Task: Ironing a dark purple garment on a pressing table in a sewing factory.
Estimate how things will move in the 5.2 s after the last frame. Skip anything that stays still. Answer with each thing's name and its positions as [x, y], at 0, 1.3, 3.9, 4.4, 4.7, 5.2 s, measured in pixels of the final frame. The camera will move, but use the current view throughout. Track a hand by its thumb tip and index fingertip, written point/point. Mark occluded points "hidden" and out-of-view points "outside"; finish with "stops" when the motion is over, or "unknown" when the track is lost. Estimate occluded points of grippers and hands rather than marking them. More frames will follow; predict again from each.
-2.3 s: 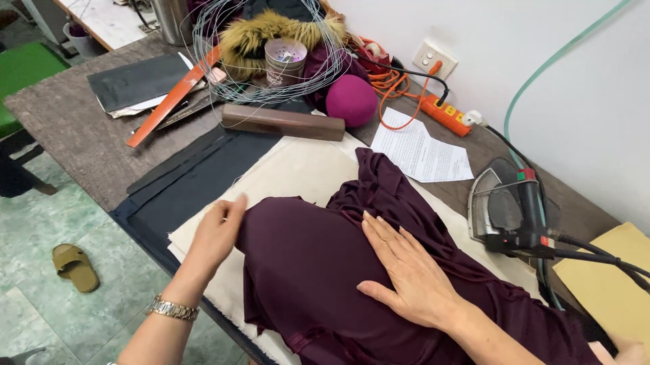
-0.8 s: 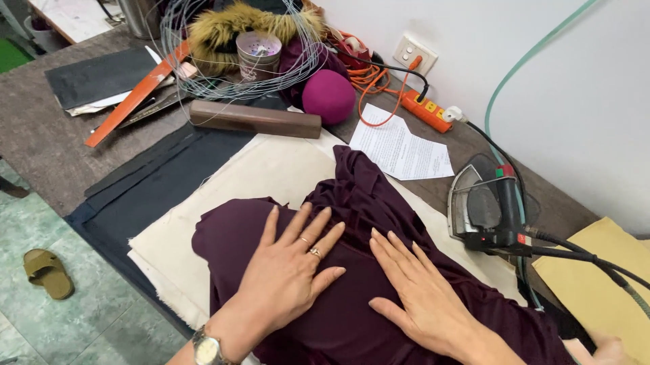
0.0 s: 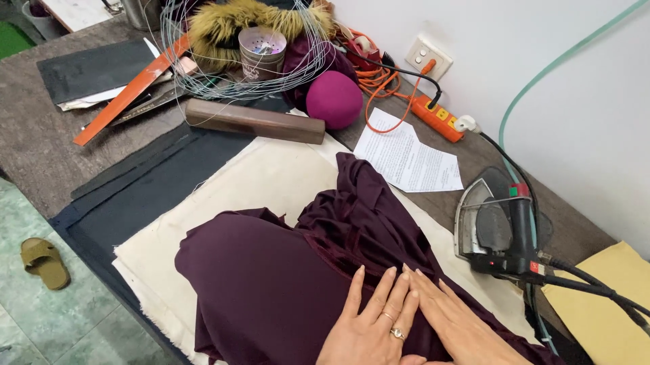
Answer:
dark purple garment: [325, 284] [341, 294] [327, 275] stops
steam iron with black handle: [502, 231] [502, 231] [218, 277] [342, 292] [599, 257] [515, 237]
left hand: [426, 359]/[419, 289] [328, 236]/[319, 222] unknown
right hand: [412, 363]/[407, 285] outside/[395, 286] [173, 255]/[259, 238] [321, 273]/[353, 263] [595, 194]/[629, 238] [525, 201]/[532, 216]

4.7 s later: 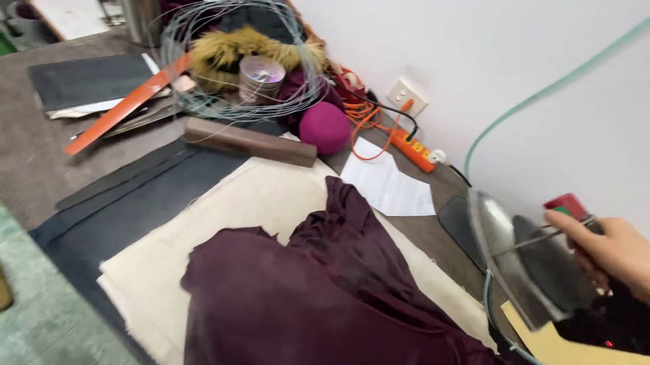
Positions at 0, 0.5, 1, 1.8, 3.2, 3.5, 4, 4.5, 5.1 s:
dark purple garment: [320, 299] [320, 299] [320, 299] [317, 315] [336, 295] [332, 298] [341, 301] [345, 300] [352, 305]
steam iron with black handle: [548, 269] [480, 255] [467, 245] stops
right hand: [544, 217]/[570, 253] [488, 223]/[493, 237] [467, 219]/[481, 221] [412, 287]/[438, 306] [429, 257]/[448, 279] [396, 324]/[406, 321] outside outside outside

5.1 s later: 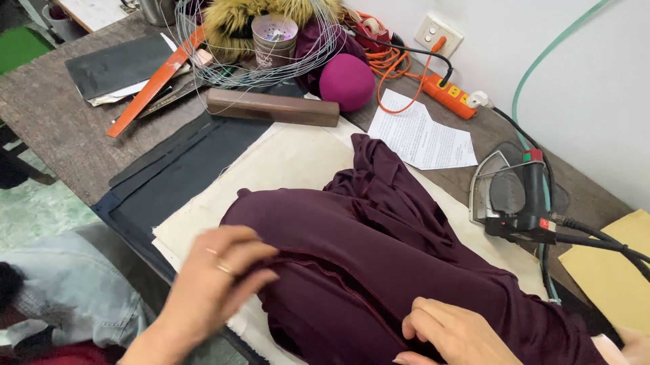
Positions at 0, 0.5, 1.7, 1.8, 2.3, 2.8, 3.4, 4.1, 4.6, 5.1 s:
dark purple garment: [381, 264] [380, 263] [387, 267] [391, 267] [384, 266] [374, 265] [368, 264] [375, 266] [378, 276] [374, 278]
left hand: [271, 268]/[267, 243] [288, 280]/[284, 270] [318, 262]/[288, 263] [342, 262]/[326, 248] [244, 210]/[225, 207] [154, 184]/[146, 193] [260, 189]/[262, 192] [253, 267]/[254, 237] [207, 278]/[214, 281] [222, 216]/[228, 210]
right hand: [393, 354]/[414, 338] [393, 357]/[412, 340] [491, 296]/[484, 290] [470, 291]/[465, 260] [496, 316]/[511, 287] [495, 288]/[498, 294] [474, 273]/[471, 262] [434, 352]/outside [434, 364]/outside [477, 296]/[466, 290]

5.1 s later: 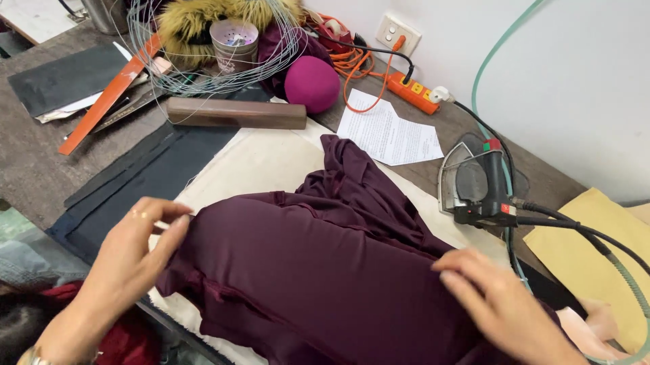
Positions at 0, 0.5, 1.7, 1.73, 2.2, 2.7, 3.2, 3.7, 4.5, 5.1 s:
dark purple garment: [345, 274] [345, 274] [342, 254] [341, 252] [322, 239] [313, 258] [313, 258] [313, 258] [324, 242] [308, 243]
steam iron with black handle: [479, 182] [479, 182] [479, 182] [479, 182] [476, 190] [473, 239] [307, 278] [234, 293] [539, 203] [483, 197]
left hand: [186, 226]/[193, 219] [222, 193]/[213, 207] [249, 220]/[240, 192] [249, 220]/[240, 192] [254, 223]/[242, 192] [208, 219]/[204, 186] [73, 318]/[86, 297] [84, 335]/[100, 312] [177, 238]/[190, 219] [179, 234]/[195, 223]
right hand: [444, 281]/[434, 277] [441, 251]/[467, 269] [502, 195]/[512, 187] [501, 188]/[513, 183] [483, 154]/[489, 171] [493, 226]/[497, 230] [304, 274]/[350, 261] [211, 289]/[291, 253] [538, 165]/[550, 186] [486, 164]/[491, 185]

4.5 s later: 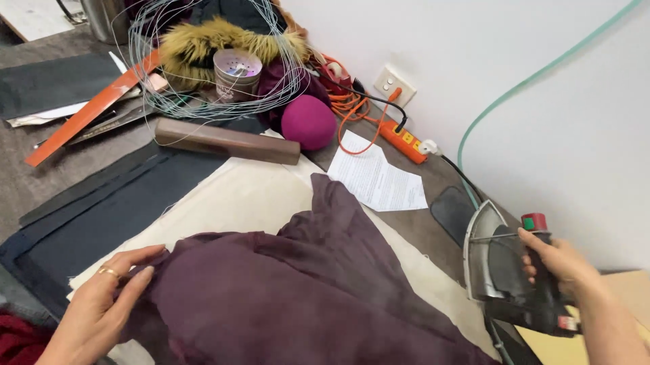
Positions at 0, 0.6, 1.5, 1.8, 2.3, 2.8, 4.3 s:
dark purple garment: [305, 294] [289, 293] [305, 323] [306, 321] [308, 309] [314, 323] [317, 321]
steam iron with black handle: [516, 269] [462, 251] stops
left hand: [146, 274]/[164, 252] [148, 270]/[168, 256] [149, 248]/[155, 256] [166, 251]/[164, 265] [156, 194]/[152, 195] [154, 275]/[167, 258] [200, 232]/[192, 243]
right hand: [516, 231]/[526, 252] [466, 219]/[470, 240] [390, 290]/[421, 307] [387, 304]/[417, 316] [383, 250]/[402, 261] [409, 310]/[408, 308] outside

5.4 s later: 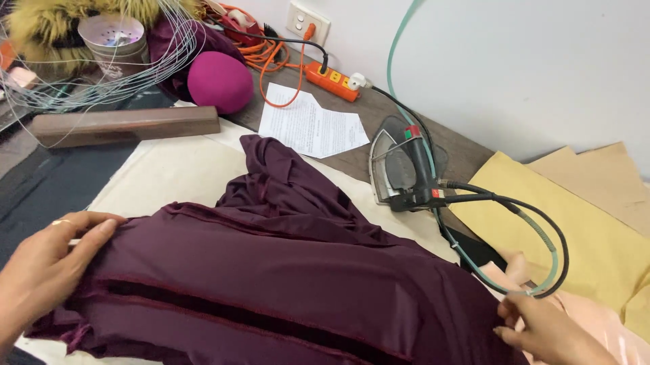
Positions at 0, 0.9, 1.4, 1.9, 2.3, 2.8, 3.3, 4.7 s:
dark purple garment: [284, 279] [284, 274] [283, 282] [281, 276] [286, 273] [288, 262] [285, 267] [287, 269]
left hand: [110, 227]/[124, 226] [126, 226]/[144, 232] [148, 225]/[144, 231] [141, 216]/[135, 230] [143, 218]/[132, 220] [336, 348]/[341, 289] [340, 360]/[354, 293] [242, 290]/[241, 227]
right hand: [497, 331]/[505, 324] [510, 302]/[511, 307] [383, 250]/[376, 254] [378, 238]/[375, 237] [433, 250]/[440, 254] outside outside [397, 301]/[384, 259]

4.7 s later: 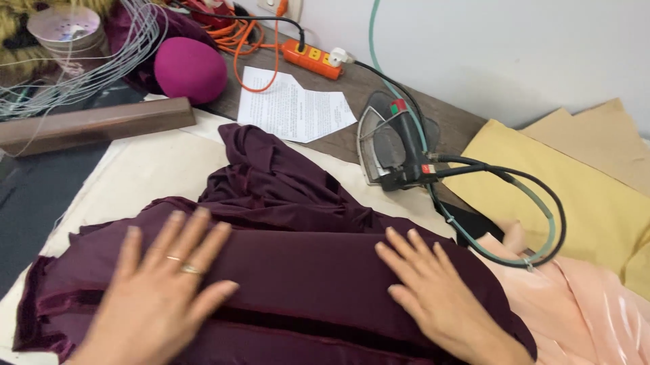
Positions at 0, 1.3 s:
dark purple garment: [279, 264] [240, 253]
steam iron with black handle: [396, 145] [408, 160]
left hand: [234, 289]/[226, 225] [164, 254]/[142, 216]
right hand: [395, 285]/[380, 244] [400, 116]/[419, 144]

